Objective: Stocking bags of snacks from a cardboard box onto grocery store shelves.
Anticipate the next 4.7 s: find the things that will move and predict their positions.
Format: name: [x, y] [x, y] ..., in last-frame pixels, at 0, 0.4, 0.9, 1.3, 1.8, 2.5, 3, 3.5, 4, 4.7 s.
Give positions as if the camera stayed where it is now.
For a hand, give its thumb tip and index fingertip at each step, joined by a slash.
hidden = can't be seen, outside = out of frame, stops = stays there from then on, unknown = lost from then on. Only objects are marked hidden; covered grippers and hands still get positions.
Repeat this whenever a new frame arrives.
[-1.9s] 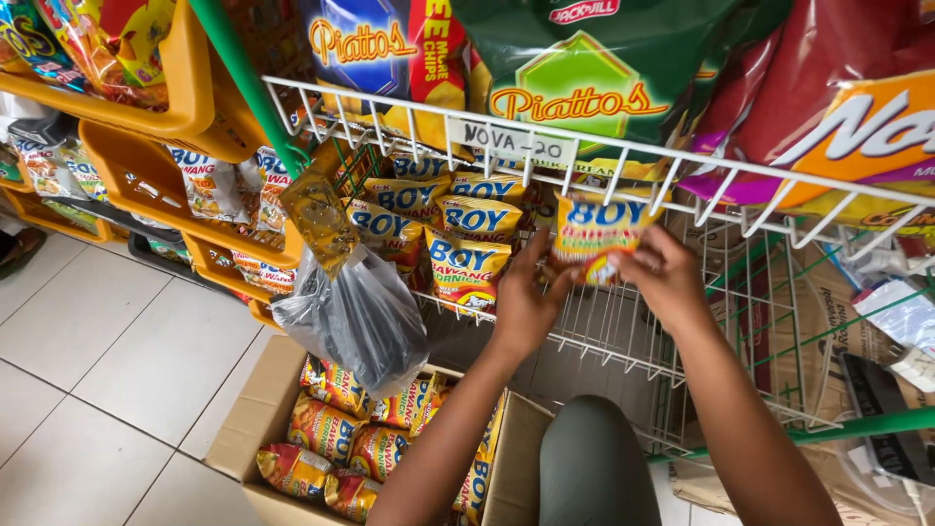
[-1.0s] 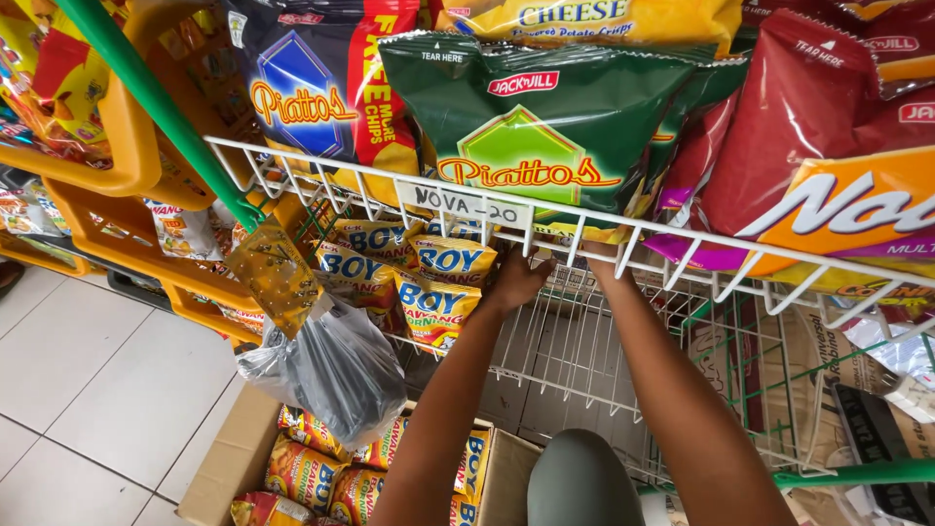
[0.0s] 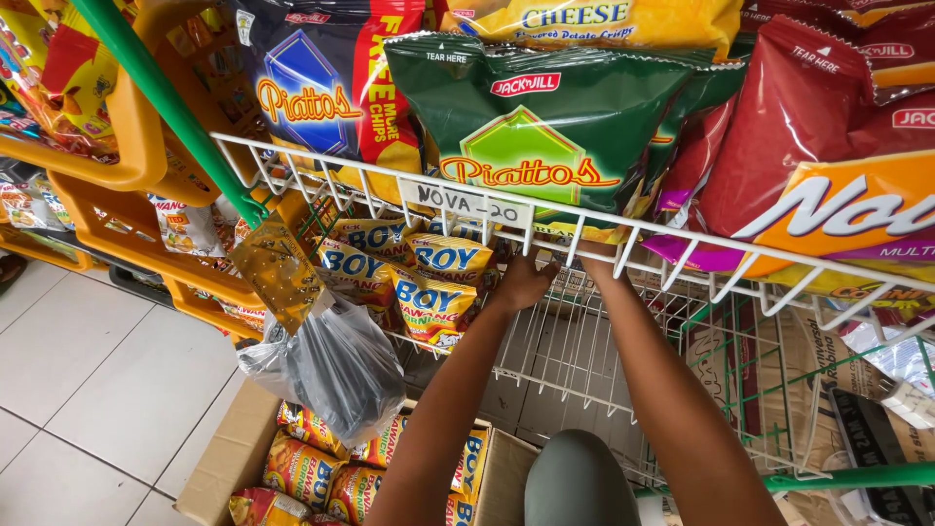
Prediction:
yellow Boy Bawang snack bag: hidden [571, 247] [540, 244] stops
yellow Boy Bawang snack bag: hidden hidden outside outside outside outside [513, 464] [572, 257] [566, 243] [561, 244]
left hand: [559, 266]/[548, 243] [560, 271]/[553, 244] [418, 496]/[433, 469] [411, 454]/[401, 435] [414, 482]/[388, 485] outside [498, 476]/[480, 418] [546, 275]/[528, 242] [545, 272]/[524, 237] [544, 281]/[524, 244]
right hand: [571, 237]/[582, 216] [590, 242]/[597, 225] [491, 473]/[479, 460] [418, 519]/[421, 504] [447, 479]/[432, 482] outside [548, 460]/[543, 416] [573, 269]/[581, 242] [569, 263]/[577, 235] [566, 263]/[580, 240]

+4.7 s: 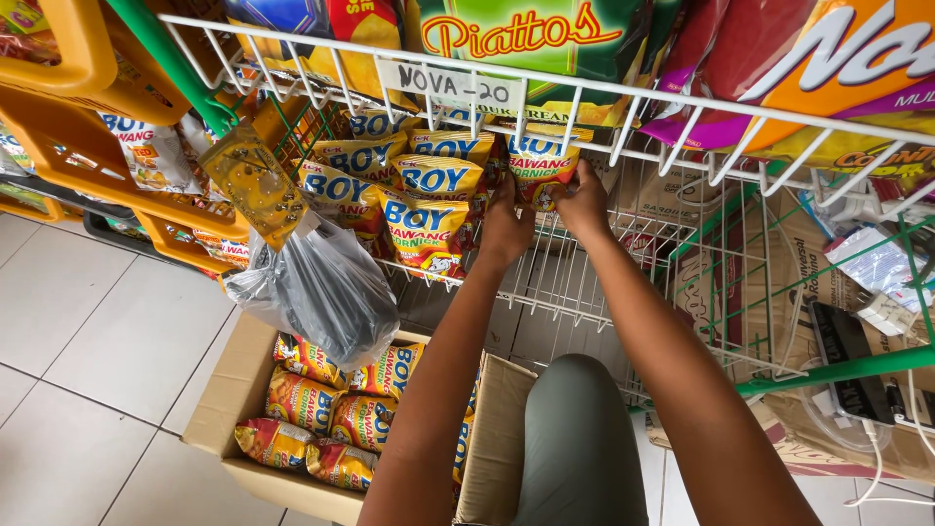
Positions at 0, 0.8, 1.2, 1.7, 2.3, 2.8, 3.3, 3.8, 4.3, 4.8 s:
yellow Boy Bawang snack bag: hidden [435, 454] [435, 454] [433, 448] [421, 450] [439, 449] [542, 293] [537, 218] [534, 198] [531, 192]
left hand: [526, 205]/[506, 168] [453, 407]/[471, 382] [418, 428]/[424, 417] [431, 425]/[427, 421] [438, 428]/[421, 415] [435, 457]/[432, 432] [525, 311]/[517, 277] [516, 227]/[494, 199] stops
right hand: [548, 188]/[563, 163] [524, 355]/[520, 325] [417, 492]/[415, 482] [422, 465]/[417, 469] [426, 456]/[431, 449] [470, 442]/[465, 421] [567, 291]/[565, 266] [548, 214]/[555, 199] [544, 199]/[563, 183] [539, 201]/[560, 178]

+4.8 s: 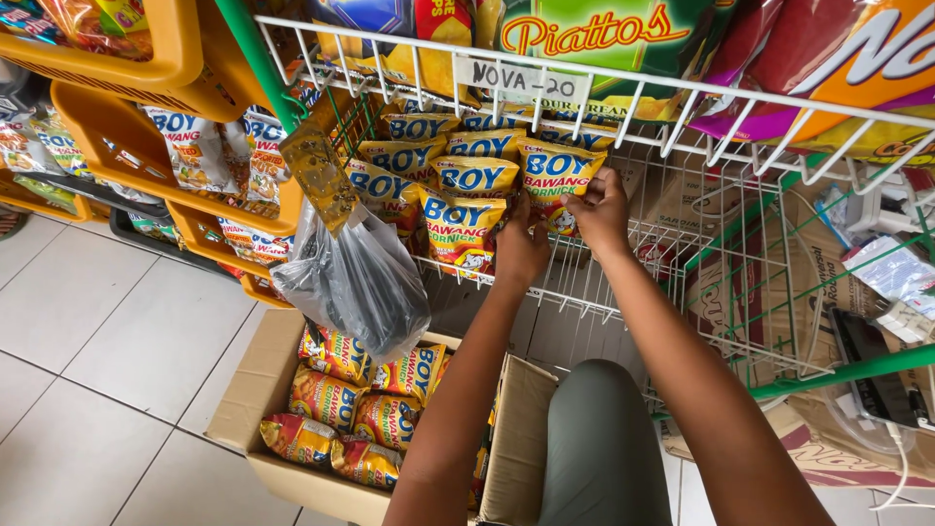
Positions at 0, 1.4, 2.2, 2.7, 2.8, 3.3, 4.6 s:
yellow Boy Bawang snack bag: hidden [472, 391] [471, 374] [467, 397] [476, 392] [564, 230] [547, 222]
left hand: [541, 223]/[522, 190] [456, 381]/[458, 367] [459, 348]/[463, 337] [444, 390]/[437, 368] [453, 390]/[443, 363] [527, 254]/[520, 220] [530, 252]/[513, 222]
right hand: [563, 195]/[584, 173] [441, 442]/[442, 429] [451, 397]/[464, 393] [475, 410]/[486, 383] [487, 406]/[494, 374] [572, 253]/[578, 226] [554, 247]/[574, 220]

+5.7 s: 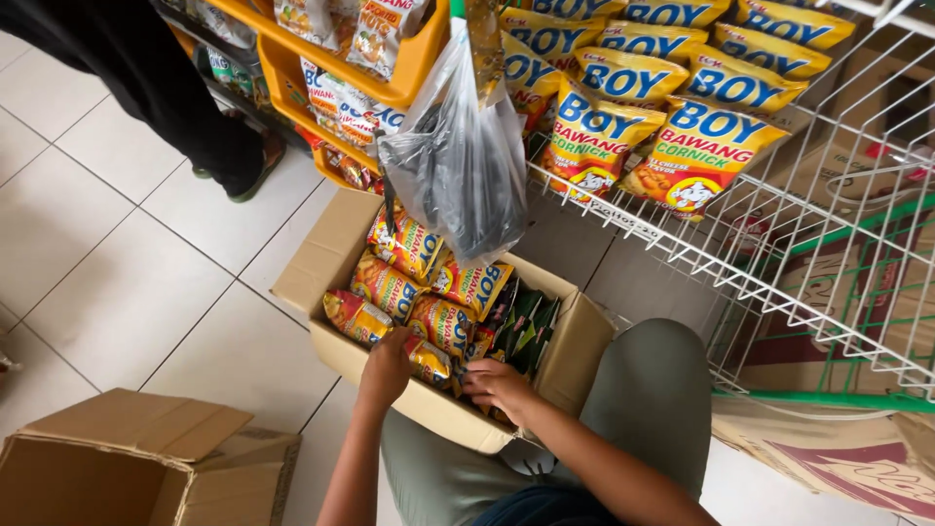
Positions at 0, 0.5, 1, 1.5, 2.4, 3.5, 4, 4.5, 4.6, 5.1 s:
yellow Boy Bawang snack bag: [427, 358] [433, 364] [478, 354] [519, 340] [726, 172] [688, 184] stops
left hand: [408, 347]/[411, 330] [421, 361]/[434, 342] [466, 367]/[465, 326] [507, 341]/[505, 324] [692, 184]/[673, 129] [657, 199]/[640, 184] [634, 244]/[633, 215] [442, 312]/[447, 294] [438, 316]/[446, 293] [449, 328]/[462, 301]
right hand: [472, 380]/[467, 367] [449, 377]/[457, 377] [499, 333]/[502, 331] [542, 349]/[542, 326] [738, 200]/[761, 169] [697, 213]/[712, 196] [713, 239]/[752, 198] [487, 359]/[474, 355] [461, 362]/[455, 363] [453, 358]/[453, 357]

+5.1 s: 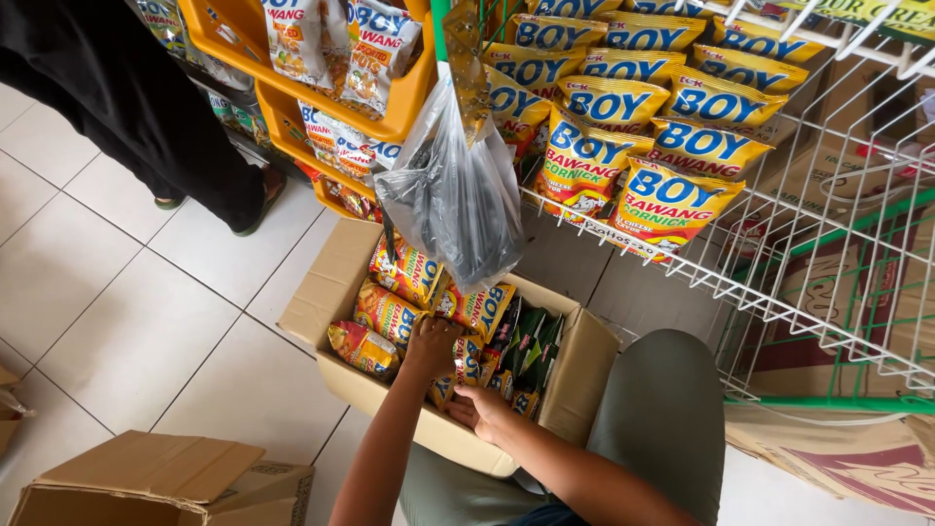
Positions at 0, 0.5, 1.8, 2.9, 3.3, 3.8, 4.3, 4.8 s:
yellow Boy Bawang snack bag: [460, 359] [486, 343] [716, 363] hidden hidden hidden hidden hidden
left hand: [450, 357]/[462, 328] [481, 354]/[470, 314] [672, 337]/[665, 314] [848, 120]/[839, 100] [839, 97]/[834, 77] [829, 116]/[826, 97] [826, 126]/[820, 110] [867, 158]/[863, 125]
right hand: [456, 386]/[456, 385] [494, 364]/[510, 346] [710, 382]/[728, 322] [888, 101]/[905, 82] outside outside [918, 72]/[929, 56] [872, 102]/[890, 75]

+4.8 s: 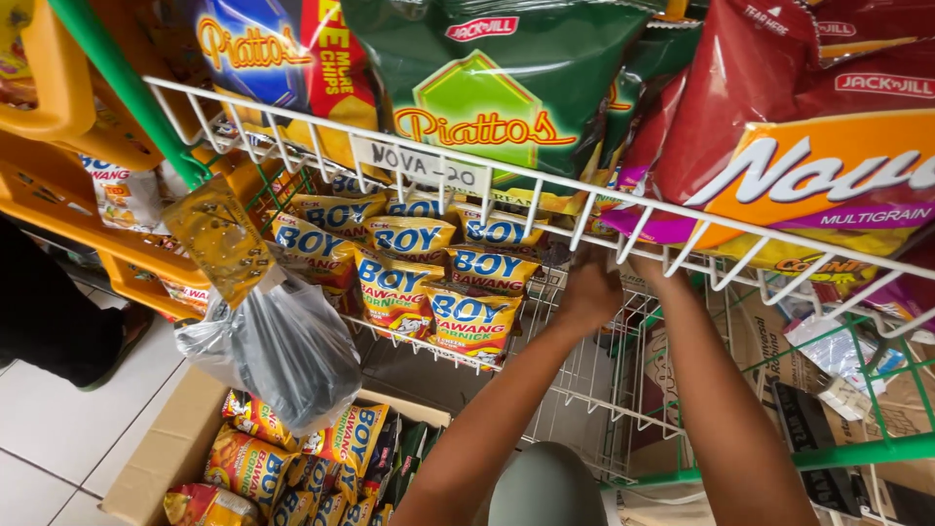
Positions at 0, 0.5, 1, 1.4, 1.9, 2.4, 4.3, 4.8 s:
yellow Boy Bawang snack bag: [348, 435] [348, 435] [348, 435] [348, 435] [346, 452] [344, 453] [377, 473] [658, 261]
left hand: [614, 275]/[606, 250] [501, 492]/[500, 460] outside outside outside outside unknown
right hand: [624, 228]/[629, 208] [551, 398]/[547, 378] outside outside [351, 502]/[358, 487] [359, 484]/[363, 479] [431, 520]/[424, 505] [673, 309]/[671, 289]

